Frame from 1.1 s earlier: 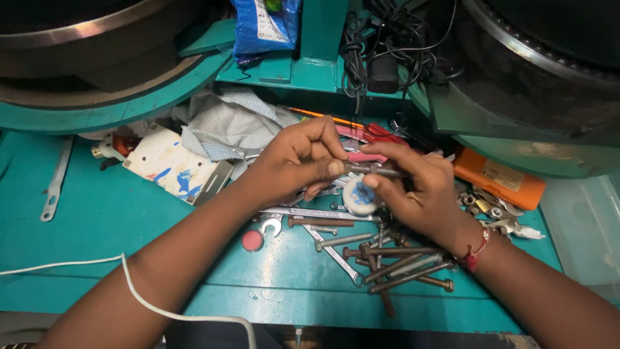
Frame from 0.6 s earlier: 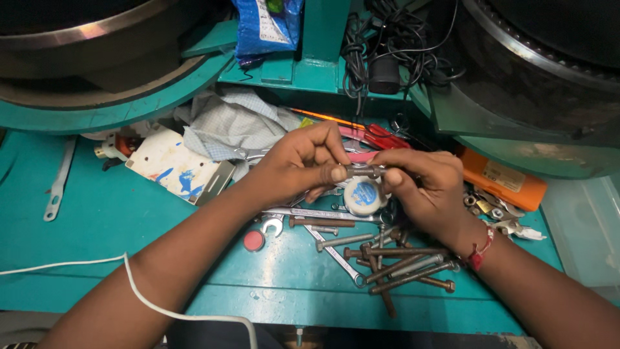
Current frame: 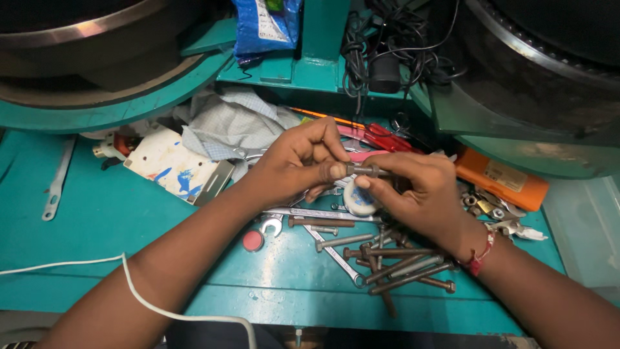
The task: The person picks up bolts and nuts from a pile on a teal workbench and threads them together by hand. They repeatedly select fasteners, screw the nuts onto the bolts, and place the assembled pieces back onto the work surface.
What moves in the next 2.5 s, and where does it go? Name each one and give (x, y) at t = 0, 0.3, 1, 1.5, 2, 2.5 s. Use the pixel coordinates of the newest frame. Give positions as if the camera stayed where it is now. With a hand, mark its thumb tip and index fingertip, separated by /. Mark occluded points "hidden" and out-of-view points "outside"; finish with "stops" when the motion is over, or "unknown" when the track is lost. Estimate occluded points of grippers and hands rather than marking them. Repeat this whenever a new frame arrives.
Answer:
left hand: (341, 169)/(338, 161) (341, 166)/(335, 158) (346, 167)/(343, 159) (343, 158)/(341, 152) (342, 149)/(336, 146) (354, 179)/(354, 170)
right hand: (362, 183)/(366, 164) (374, 171)/(369, 159) (357, 200)/(359, 164) (363, 174)/(366, 157) (363, 182)/(372, 150) (359, 189)/(365, 170)

